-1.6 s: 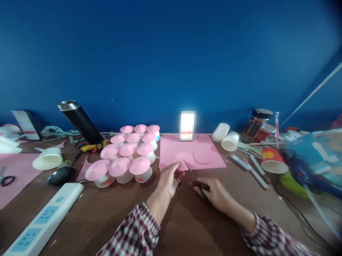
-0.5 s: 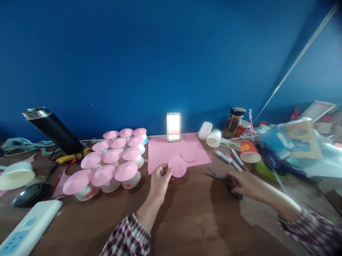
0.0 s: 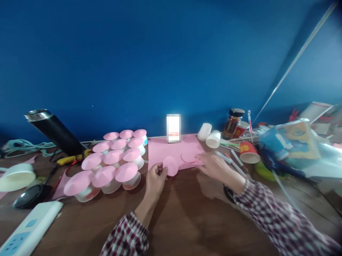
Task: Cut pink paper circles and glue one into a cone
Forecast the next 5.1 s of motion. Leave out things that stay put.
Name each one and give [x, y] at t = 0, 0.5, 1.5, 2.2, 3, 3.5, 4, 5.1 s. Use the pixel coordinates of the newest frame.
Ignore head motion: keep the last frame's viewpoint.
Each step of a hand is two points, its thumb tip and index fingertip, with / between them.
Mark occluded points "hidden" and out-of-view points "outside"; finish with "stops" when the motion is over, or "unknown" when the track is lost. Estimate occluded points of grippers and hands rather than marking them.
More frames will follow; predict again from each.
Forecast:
black-handled scissors: [229, 192] [229, 192] [229, 192] [229, 192] [226, 183] [201, 183] [184, 168] [180, 180]
pink paper circle: [189, 156] [190, 155] [179, 160] [177, 162] [172, 161] stops
left hand: [168, 167]/[166, 164] [168, 168]/[165, 161] [174, 168]/[173, 168] [172, 168]/[171, 171] [168, 166]/[166, 168] stops
right hand: [198, 164]/[196, 159] [194, 159]/[196, 163] [187, 162]/[187, 166] [189, 167]/[187, 165] [236, 190]/[227, 185] [209, 189]/[201, 184] [188, 173]/[186, 165] [183, 190]/[181, 185]

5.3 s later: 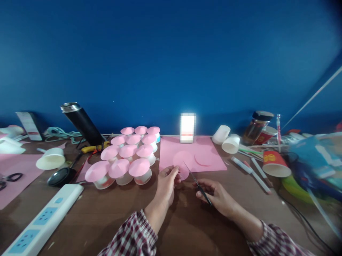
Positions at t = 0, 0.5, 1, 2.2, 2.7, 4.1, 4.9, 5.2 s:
black-handled scissors: [198, 186] [198, 185] [198, 186] [207, 189] [211, 155] [187, 188] [196, 184] [196, 184]
pink paper circle: [183, 161] [184, 162] [184, 162] [180, 160] [172, 159] [167, 170] hidden hidden
pink paper circle: hidden hidden hidden [203, 158] [203, 158] [187, 169] [178, 157] [181, 160]
left hand: [180, 166]/[179, 169] [181, 167]/[180, 171] [181, 167]/[180, 170] [177, 165]/[176, 167] [177, 167]/[170, 163] [183, 166]/[182, 173] [175, 163]/[174, 166] [179, 167]/[178, 171]
right hand: [195, 194]/[193, 189] [194, 193]/[192, 187] [194, 194]/[193, 188] [202, 194]/[200, 190] [214, 161]/[211, 154] [198, 180]/[188, 176] [193, 189]/[190, 187] [192, 190]/[189, 186]

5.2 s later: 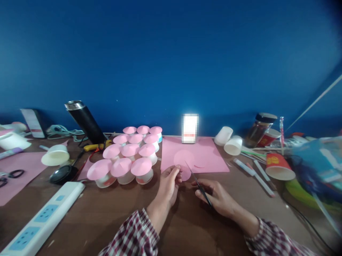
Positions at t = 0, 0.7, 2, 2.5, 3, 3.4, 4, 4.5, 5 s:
black-handled scissors: [199, 185] [200, 186] [204, 190] [205, 154] [202, 151] [196, 182] [210, 167] [209, 168] [219, 154]
pink paper circle: [184, 160] [185, 161] [182, 161] [172, 162] [173, 164] hidden hidden hidden hidden
pink paper circle: hidden hidden hidden hidden [206, 159] [192, 169] [190, 170] [192, 172] [188, 165]
left hand: [182, 167]/[181, 171] [183, 166]/[181, 171] [180, 165]/[178, 168] [176, 167]/[167, 159] [181, 169]/[177, 163] [185, 165]/[188, 171] [188, 169]/[187, 171] [189, 170]/[188, 172] [185, 167]/[182, 168]
right hand: [195, 191]/[191, 187] [195, 190]/[191, 187] [200, 195]/[196, 193] [208, 160]/[205, 157] [206, 156]/[203, 152] [204, 172]/[195, 167] [201, 170]/[204, 161] [202, 171]/[204, 162] [217, 161]/[218, 153]

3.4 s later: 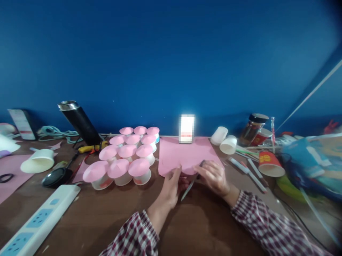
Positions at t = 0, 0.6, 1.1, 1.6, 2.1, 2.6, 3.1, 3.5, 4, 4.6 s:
black-handled scissors: [193, 181] [207, 166] [205, 167] [215, 153] [196, 182] stops
pink paper circle: [189, 169] [187, 170] [189, 172] [185, 164] [176, 156] [179, 159] stops
left hand: [182, 165]/[185, 171] [186, 168]/[184, 170] [186, 170]/[185, 171] [182, 166]/[179, 168] [173, 162]/[171, 165] [178, 164]/[176, 166] stops
right hand: [200, 171]/[192, 166] [198, 169]/[200, 160] [198, 170]/[200, 162] [213, 160]/[214, 152] [192, 186]/[191, 184] [191, 189]/[186, 187] stops

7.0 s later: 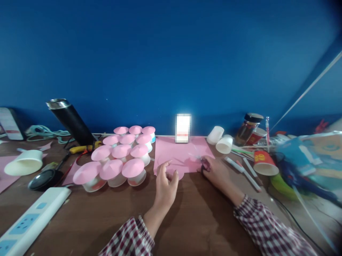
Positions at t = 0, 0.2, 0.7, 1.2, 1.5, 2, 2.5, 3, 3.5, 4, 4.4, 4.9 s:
black-handled scissors: [203, 161] [204, 161] [199, 171] [205, 167] [207, 166] [196, 177] [191, 183] [190, 181] [191, 181] [191, 182] [196, 186] [207, 158]
pink paper circle: [198, 162] [199, 163] [189, 169] [188, 172] [188, 169] [174, 157] [174, 157] [176, 159] [177, 160] [177, 160] [176, 160] [166, 168]
left hand: [178, 171]/[172, 162] [180, 172]/[178, 166] [186, 173]/[183, 174] [182, 170]/[181, 172] [182, 171]/[180, 172] [169, 162]/[169, 164] [169, 162]/[167, 164] [172, 165]/[172, 167] [172, 165]/[172, 168] [172, 164]/[171, 168] [171, 164]/[170, 167] [169, 166]/[163, 160]
right hand: [202, 168]/[202, 160] [203, 167]/[202, 159] [191, 176]/[193, 164] [195, 172]/[197, 161] [197, 169]/[201, 159] [190, 181]/[187, 175] [187, 190]/[183, 185] [187, 187]/[183, 184] [186, 187]/[183, 184] [186, 187]/[184, 183] [189, 191]/[187, 190] [202, 164]/[202, 159]

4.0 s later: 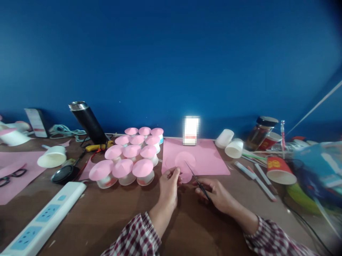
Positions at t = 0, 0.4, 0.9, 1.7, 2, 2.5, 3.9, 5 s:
black-handled scissors: [200, 185] [205, 190] [216, 162] [206, 160] [214, 163] [212, 171] [211, 174] [213, 170]
pink paper circle: [185, 162] [184, 162] [174, 170] hidden hidden hidden hidden hidden
pink paper circle: hidden hidden hidden [205, 161] [206, 165] outside [215, 230] [196, 174]
left hand: [181, 166]/[180, 170] [180, 166]/[178, 169] [177, 168]/[171, 162] [179, 170]/[176, 163] [189, 173]/[186, 168] [195, 178]/[195, 177] [220, 233]/[224, 221] [194, 177]/[193, 177]
right hand: [195, 190]/[192, 186] [198, 195]/[195, 193] [211, 167]/[211, 163] [209, 164]/[205, 157] [207, 165]/[206, 159] [205, 170]/[205, 166] [205, 173]/[203, 171] [202, 176]/[204, 167]

